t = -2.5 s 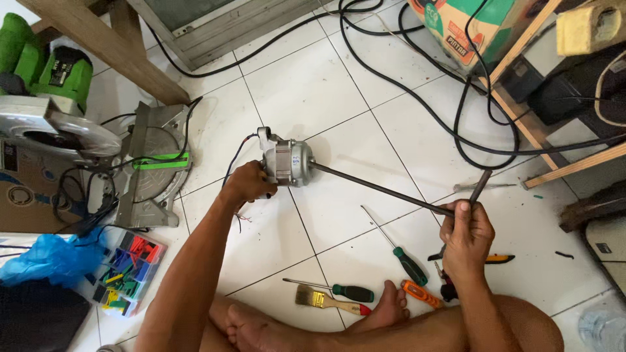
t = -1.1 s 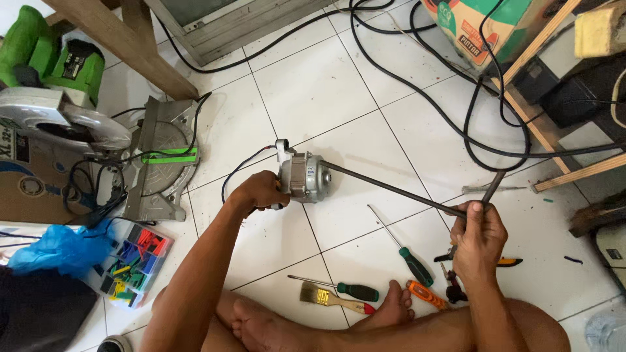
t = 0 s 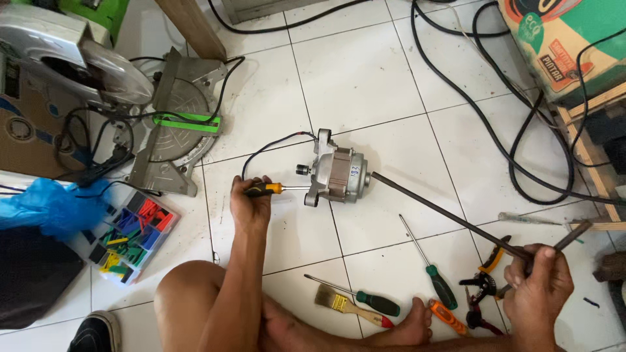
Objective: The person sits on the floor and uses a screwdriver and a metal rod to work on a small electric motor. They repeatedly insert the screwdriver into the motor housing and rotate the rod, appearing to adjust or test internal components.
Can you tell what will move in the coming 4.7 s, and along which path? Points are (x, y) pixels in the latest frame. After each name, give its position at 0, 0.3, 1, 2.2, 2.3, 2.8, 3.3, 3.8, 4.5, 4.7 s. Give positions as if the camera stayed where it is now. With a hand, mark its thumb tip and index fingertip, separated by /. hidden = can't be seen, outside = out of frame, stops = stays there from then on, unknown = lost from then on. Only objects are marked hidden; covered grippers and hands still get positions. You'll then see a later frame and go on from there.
long metal T-handle socket wrench: (458, 220) (457, 218) (440, 224) (442, 211) (442, 211) (438, 215) (441, 215) (436, 216) stops
left hand: (254, 185)/(242, 188) (278, 183)/(263, 175) (277, 185)/(253, 187) (276, 187)/(247, 179) (278, 185)/(243, 178) (277, 185)/(242, 177) (276, 184)/(247, 176) (269, 183)/(247, 180) (270, 179)/(238, 174) (270, 176)/(238, 170)
right hand: (550, 244)/(528, 256) (551, 245)/(530, 252) (533, 235)/(513, 240) (536, 223)/(529, 212) (528, 230)/(528, 214) (523, 230)/(537, 215) (523, 230)/(520, 226) (520, 236)/(519, 219) (521, 242)/(517, 224) (511, 243)/(517, 224)

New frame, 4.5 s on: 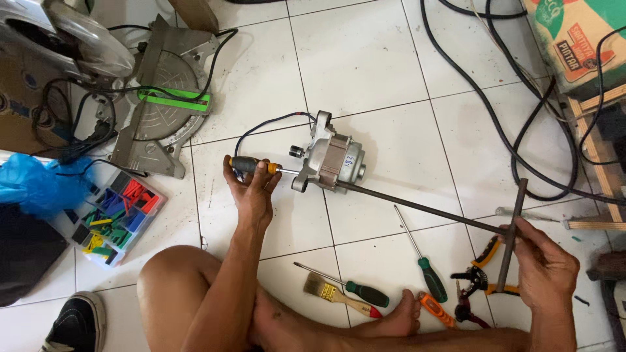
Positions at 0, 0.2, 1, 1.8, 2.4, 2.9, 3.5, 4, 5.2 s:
left hand: (261, 164)/(228, 157) (261, 161)/(228, 153) (259, 161)/(233, 155) (262, 162)/(240, 155) (280, 166)/(274, 166) (282, 165)/(275, 166) (285, 164)/(271, 166) (255, 152)/(271, 155) (249, 154)/(237, 149)
right hand: (519, 240)/(516, 221) (509, 240)/(516, 221) (510, 236)/(509, 226) (509, 232)/(507, 221) (509, 235)/(506, 222) (508, 234)/(507, 222) (508, 234)/(518, 218) (502, 248)/(510, 226) (520, 241)/(521, 216)

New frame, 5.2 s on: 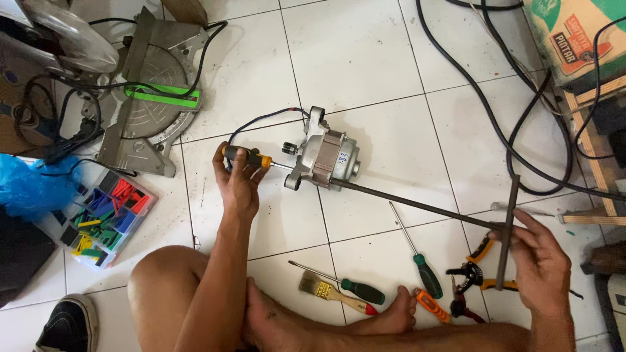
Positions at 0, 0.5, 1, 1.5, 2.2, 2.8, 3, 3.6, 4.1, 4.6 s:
left hand: (240, 152)/(228, 146) (248, 158)/(241, 152) (253, 148)/(237, 147) (231, 145)/(250, 152) (232, 151)/(249, 154) stops
right hand: (515, 236)/(516, 211) (508, 233)/(499, 227) (513, 239)/(505, 230) (507, 238)/(495, 229) (507, 247)/(503, 235) (507, 237)/(505, 231) (509, 252)/(515, 223) (506, 227)/(501, 217) (501, 253)/(514, 221) (509, 238)/(526, 214)

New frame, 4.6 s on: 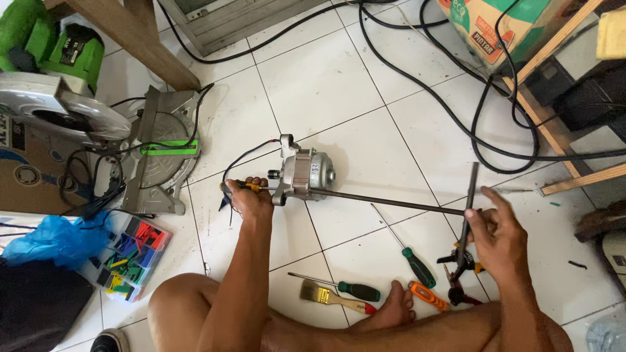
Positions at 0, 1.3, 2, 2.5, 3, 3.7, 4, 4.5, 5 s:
long metal T-handle socket wrench: (393, 202) (394, 201) (397, 202) (391, 206) (393, 207) (395, 207) (402, 209) (404, 213) (394, 212)
left hand: (227, 182)/(238, 183) (228, 186)/(238, 187) (229, 180)/(240, 182) (229, 179)/(239, 182) (235, 170)/(236, 179) (223, 170)/(228, 179) (236, 173)/(234, 180) stops
right hand: (470, 212)/(482, 189) (475, 230)/(475, 196) (472, 221)/(466, 202) (465, 219)/(475, 239) (465, 220)/(460, 213) (468, 209)/(474, 218) (473, 203)/(487, 213) (462, 201)/(476, 221) (445, 246)/(459, 197)

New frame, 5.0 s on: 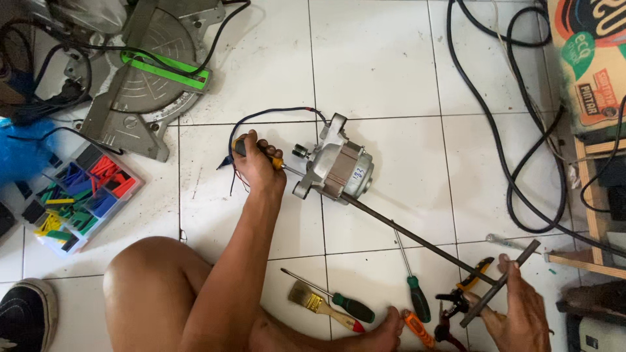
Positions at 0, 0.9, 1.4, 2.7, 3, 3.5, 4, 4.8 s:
small silver electric motor: (340, 166) (337, 169) (337, 168) (327, 165) (325, 166) stops
long metal T-handle socket wrench: (425, 243) (413, 245) (413, 243) (399, 253) (396, 261) (399, 261) (394, 264) (387, 259)
black and yellow screwdriver: (270, 159) (270, 158) (270, 157) (259, 148) (256, 153) (255, 140) (253, 142) (250, 144)
left hand: (253, 134)/(251, 140) (263, 137)/(255, 141) (263, 136)/(256, 140) (238, 121)/(252, 137) (233, 134)/(244, 138) (237, 112)/(238, 121) (259, 142)/(225, 117) (239, 124)/(242, 127)
right hand: (469, 298)/(517, 263) (465, 287)/(463, 266) (470, 285)/(463, 263) (445, 307)/(445, 281) (436, 320)/(441, 294) (436, 320)/(442, 293) (433, 327)/(436, 298) (432, 318)/(430, 292)

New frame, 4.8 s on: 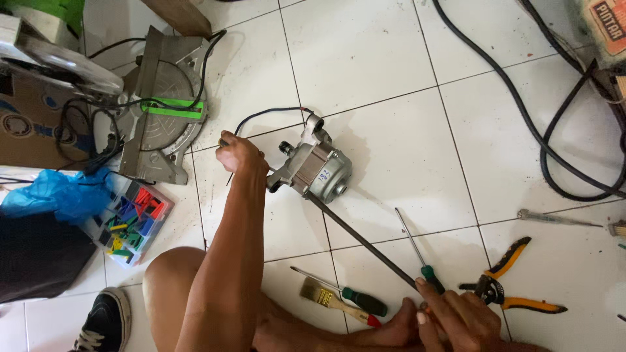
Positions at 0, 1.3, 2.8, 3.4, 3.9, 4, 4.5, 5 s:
small silver electric motor: (316, 166) (321, 172) (315, 196) (318, 197) (323, 211) stops
long metal T-handle socket wrench: (372, 248) (418, 234) (419, 241) (428, 232) (444, 234) stops
black and yellow screwdriver: (247, 156) (299, 136) (297, 166) (293, 170) (286, 185) (270, 187) (260, 169) (271, 172)
left hand: (233, 141)/(239, 143) (323, 156)/(303, 139) (318, 188)/(314, 169) (318, 190)/(312, 173) (308, 190)/(306, 189) (291, 178)/(287, 182) (226, 157)/(233, 158) (245, 152)/(253, 165)
right hand: (423, 308)/(420, 280) (459, 284)/(457, 267) (497, 291)/(468, 272) (507, 249)/(475, 258) (571, 287)/(520, 247) (571, 280)/(521, 247) (571, 274)/(519, 247) (505, 259)/(513, 248)

